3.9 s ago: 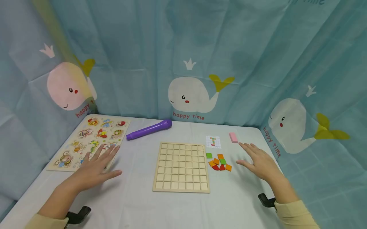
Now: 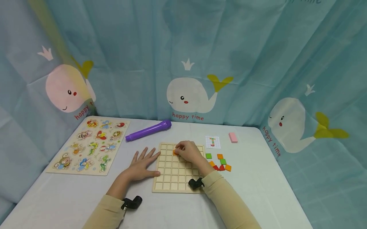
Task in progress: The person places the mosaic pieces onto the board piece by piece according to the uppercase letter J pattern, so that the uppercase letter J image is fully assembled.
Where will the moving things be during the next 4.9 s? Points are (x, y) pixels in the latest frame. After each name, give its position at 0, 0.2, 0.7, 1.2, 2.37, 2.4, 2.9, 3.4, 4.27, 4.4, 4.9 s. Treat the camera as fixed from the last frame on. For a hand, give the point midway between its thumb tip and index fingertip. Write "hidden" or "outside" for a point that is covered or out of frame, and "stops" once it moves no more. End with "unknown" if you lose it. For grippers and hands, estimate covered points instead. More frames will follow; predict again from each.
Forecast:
orange square tile: (220, 156) (220, 156) (220, 156) hidden (220, 156) (220, 156) (216, 151) (207, 147) (192, 149) (190, 149) (188, 153)
right hand: (170, 151) (174, 149) (188, 148) (200, 148) (215, 157) (215, 157) (211, 155) (203, 149) (188, 150) (186, 150) (184, 152)

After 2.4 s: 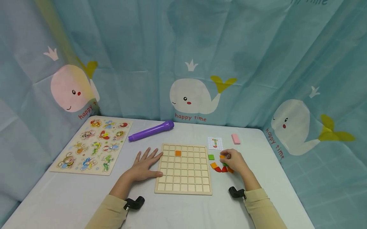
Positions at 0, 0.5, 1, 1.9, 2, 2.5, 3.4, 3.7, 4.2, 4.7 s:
orange square tile: (222, 157) (219, 152) (209, 148) (194, 150) (192, 150) (190, 153) stops
right hand: (217, 158) (214, 156) (205, 151) (191, 151) (189, 151) (186, 153) (195, 152) (200, 153) (207, 155) (207, 158)

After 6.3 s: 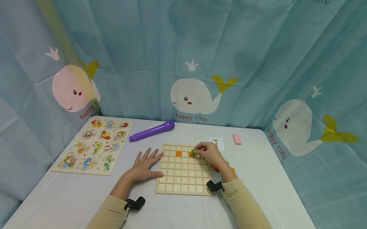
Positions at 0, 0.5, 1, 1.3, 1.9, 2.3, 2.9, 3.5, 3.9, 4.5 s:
green square tile: (193, 152) (187, 152) stops
orange square tile: (213, 166) (213, 166) (213, 166) (213, 166) (213, 166) (213, 166) (213, 166) (214, 164) (214, 162) (214, 157)
right hand: (190, 152) (184, 151) (181, 153) (181, 153) (186, 151) (195, 153) (206, 160) (209, 165) (209, 164) (209, 160)

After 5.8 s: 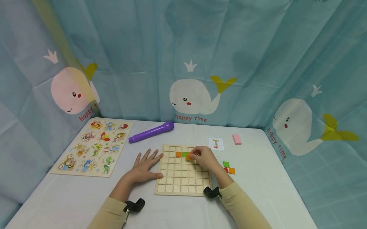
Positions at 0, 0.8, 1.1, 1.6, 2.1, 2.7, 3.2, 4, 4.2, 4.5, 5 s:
green square tile: (226, 164) (226, 164) (226, 164) (226, 164) (226, 164) (226, 164) (226, 164) (226, 164) (226, 163) (224, 158) (211, 155)
right hand: (186, 157) (181, 160) (181, 160) (188, 158) (197, 158) (210, 158) (219, 161) (224, 166) (225, 165) (222, 161) (210, 156)

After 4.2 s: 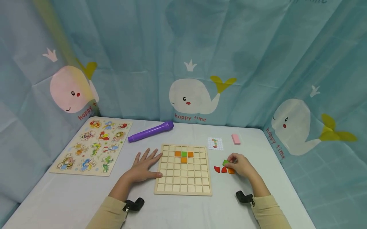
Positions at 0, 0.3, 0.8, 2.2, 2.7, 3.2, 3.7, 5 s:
green square tile: (225, 163) (223, 158) (211, 155) (185, 163) stops
right hand: (224, 165) (221, 161) (209, 156) (182, 164) (181, 167) (191, 163) (207, 162) (229, 173)

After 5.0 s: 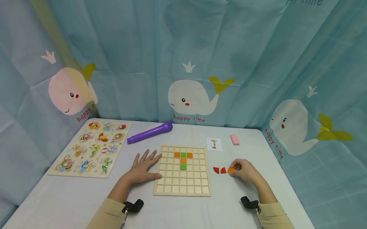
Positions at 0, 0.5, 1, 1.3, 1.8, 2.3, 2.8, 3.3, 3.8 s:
orange square tile: (231, 170) (217, 163) (202, 165) (191, 169) (183, 173) stops
right hand: (228, 173) (214, 164) (199, 167) (188, 169) (180, 173) (183, 172) (200, 168) (216, 170) (219, 172)

